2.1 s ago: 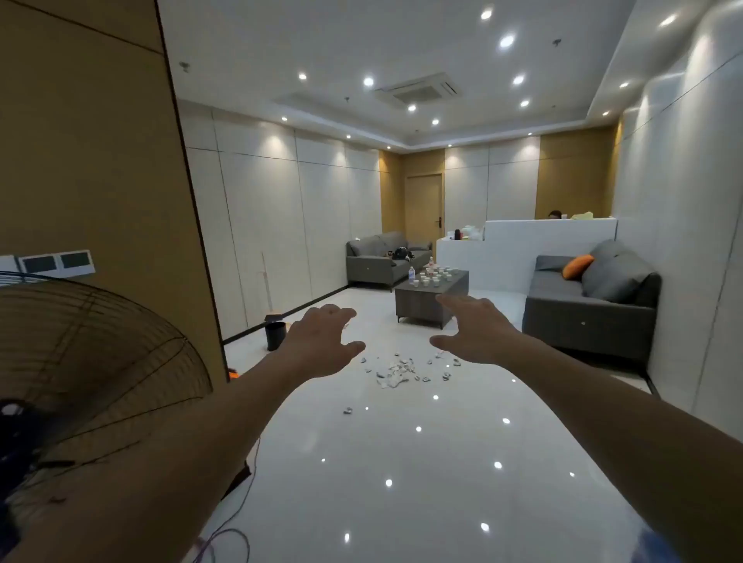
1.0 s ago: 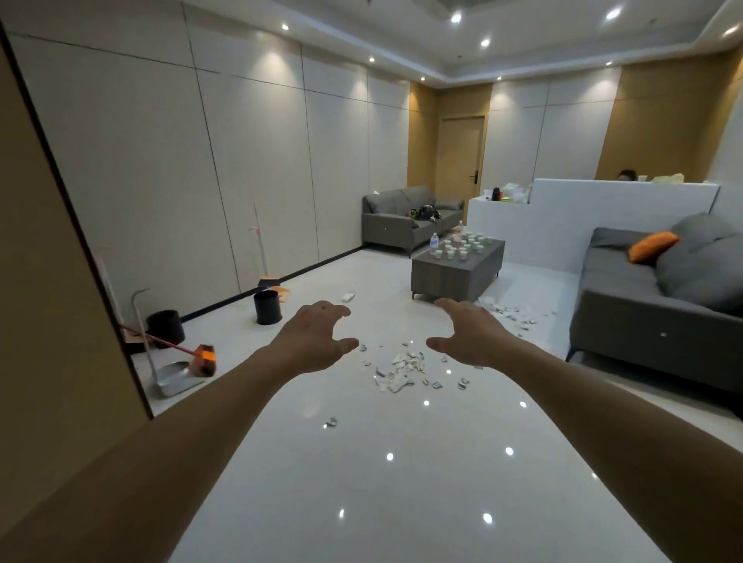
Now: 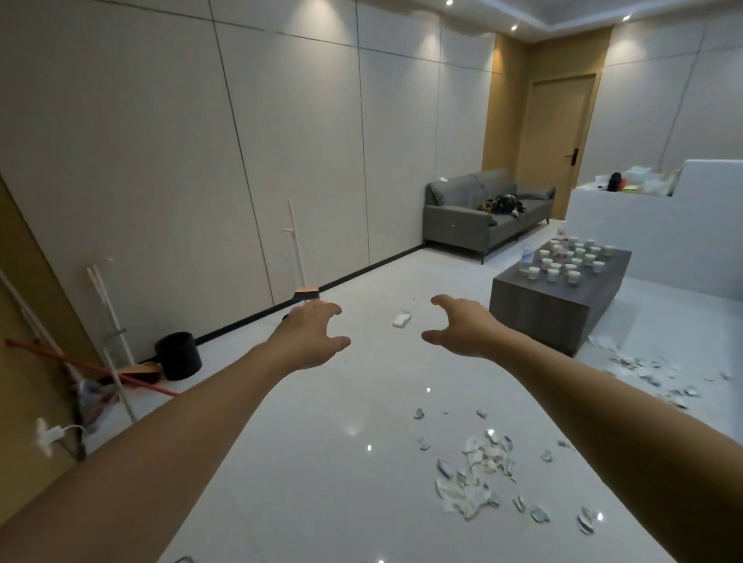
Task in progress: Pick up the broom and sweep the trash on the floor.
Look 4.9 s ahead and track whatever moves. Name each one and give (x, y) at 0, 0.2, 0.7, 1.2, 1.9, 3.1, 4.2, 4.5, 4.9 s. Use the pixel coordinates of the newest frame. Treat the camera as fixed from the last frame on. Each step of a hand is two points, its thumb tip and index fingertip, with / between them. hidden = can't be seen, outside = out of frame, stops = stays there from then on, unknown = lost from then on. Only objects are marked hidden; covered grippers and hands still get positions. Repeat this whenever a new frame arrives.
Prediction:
peach broom with white shaft: (298, 253) (298, 253) (298, 253) (298, 253) (298, 253) (298, 253) (299, 256) (314, 252) (317, 252)
left hand: (349, 338)/(339, 307) (356, 291)/(345, 270) (345, 243)/(340, 235) (332, 228)/(329, 227) (317, 227)/(312, 226) (290, 225)/(285, 224) (292, 231)/(292, 234) stops
right hand: (423, 332)/(435, 297) (412, 285)/(420, 262) (376, 244)/(384, 231) (350, 229)/(355, 222) (333, 228)/(336, 226) (301, 227)/(303, 231) (297, 241)/(296, 242) (308, 242)/(308, 242) (310, 241)/(311, 242)

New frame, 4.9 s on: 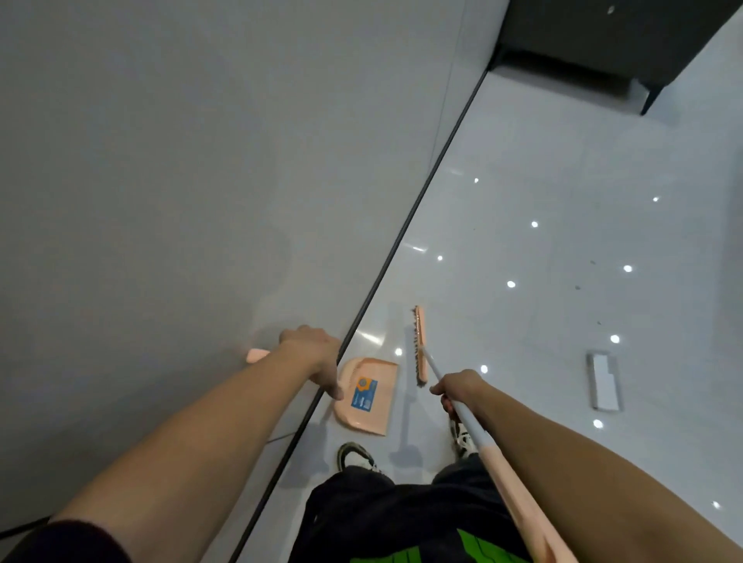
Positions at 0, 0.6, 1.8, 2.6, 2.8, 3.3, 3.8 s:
peach broom with white shaft: (441, 378) (579, 325) (572, 175) (714, 265) (742, 317) outside outside
left hand: (343, 394)/(328, 356) (573, 296)/(553, 273) (568, 151)/(555, 151) (702, 207)/(692, 207) outside/(733, 253) outside outside
right hand: (436, 395)/(442, 397) (599, 345)/(599, 345) (596, 166)/(598, 168) outside outside outside outside

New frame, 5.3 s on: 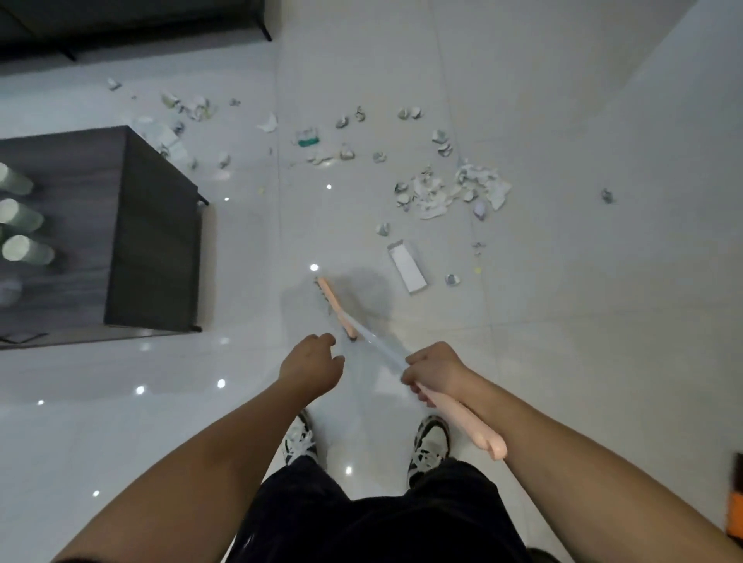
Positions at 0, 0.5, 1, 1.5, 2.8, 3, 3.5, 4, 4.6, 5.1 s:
peach broom with white shaft: (389, 352) (316, 323) (380, 262) (431, 191) (209, 23) outside outside (10, 42) (118, 11) outside
large white tissue: hidden hidden hidden hidden (107, 168) (107, 168) (107, 168) (96, 174) (175, 154) (270, 142)
left hand: (340, 352)/(332, 335) (251, 292)/(253, 285) (292, 245)/(290, 237) (356, 188)/(352, 181) (169, 25)/(171, 30) (138, 9)/(137, 18) (53, 19)/(52, 31) (29, 53)/(31, 65) (80, 18)/(85, 26) outside
right hand: (407, 385)/(407, 372) (336, 350)/(339, 347) (403, 280)/(407, 276) (439, 213)/(439, 213) (220, 32)/(222, 31) outside outside (21, 42)/(27, 44) (127, 9)/(134, 17) outside

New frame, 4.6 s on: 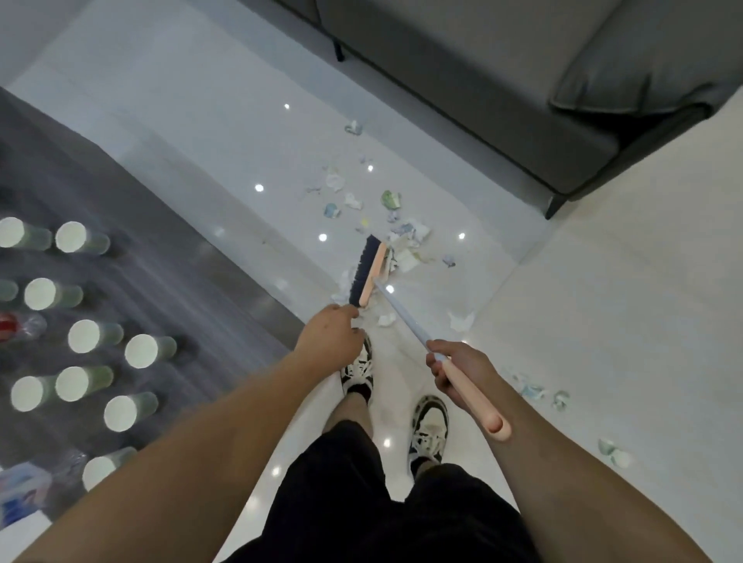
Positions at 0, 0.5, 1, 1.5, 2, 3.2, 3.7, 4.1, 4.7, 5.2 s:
peach broom with white shaft: (412, 325) (569, 454) (629, 499) (384, 180) (208, 43) (172, 4) (221, 73) (312, 170) (337, 135) outside
large white tissue: (347, 286) (446, 350) (512, 375) stops
bunch of crumpled paper scraps: (395, 230) (395, 230) (395, 230) (395, 230) (395, 230) (395, 230) (395, 230) (411, 234) (461, 276) (461, 276)
left hand: (359, 327)/(357, 311) (490, 410)/(488, 382) (584, 423)/(581, 391) (322, 197)/(323, 182) (172, 107)/(178, 106) (139, 7)/(155, 12) (207, 18)/(226, 28) (284, 95)/(304, 102) (337, 104)/(359, 113) outside
right hand: (424, 347)/(424, 351) (572, 490)/(577, 501) (627, 520)/(618, 511) (389, 193)/(394, 209) (226, 61)/(231, 62) (181, 22)/(186, 22) (201, 91)/(206, 96) (285, 184)/(293, 196) (311, 152)/(318, 152) (262, 9)/(261, 20)

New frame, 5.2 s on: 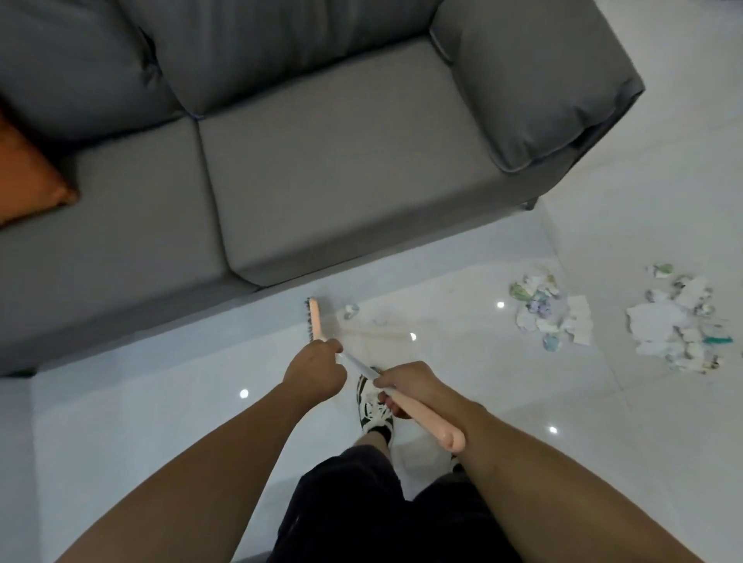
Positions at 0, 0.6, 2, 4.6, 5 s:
peach broom with white shaft: (362, 369) (523, 322) outside outside outside
large white tissue: (654, 323) (654, 323) (699, 320) outside outside
bunch of crumpled paper scraps: (550, 310) (550, 310) (715, 275) outside outside
left hand: (334, 363)/(340, 344) (469, 303)/(472, 291) outside outside outside
right hand: (376, 388)/(379, 394) (538, 345)/(542, 349) (738, 252)/outside outside outside

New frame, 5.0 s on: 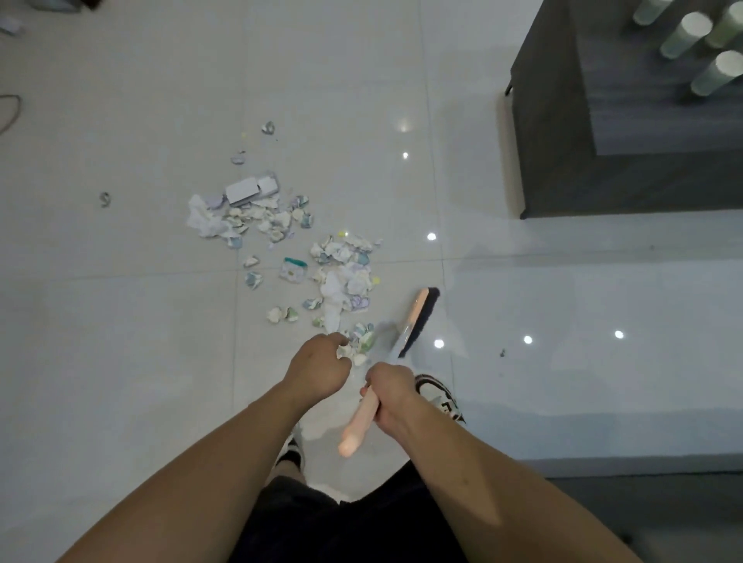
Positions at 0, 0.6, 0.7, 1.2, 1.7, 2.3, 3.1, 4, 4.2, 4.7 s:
peach broom with white shaft: (395, 354) (181, 343) (201, 357) (239, 482) (146, 510) outside (72, 333) outside outside outside
bunch of crumpled paper scraps: (346, 308) (346, 308) (346, 308) (346, 308) (346, 308) (201, 298) (255, 241) stops
left hand: (341, 358)/(343, 338) (131, 378)/(148, 358) (130, 383)/(148, 362) (122, 479)/(143, 450) (48, 484)/(80, 454) outside outside/(21, 311) outside outside outside
right hand: (372, 382)/(368, 374) (178, 370)/(175, 372) (190, 390)/(188, 391) (215, 501)/(223, 492) (118, 530)/(120, 527) outside (74, 366)/(82, 365) outside outside outside

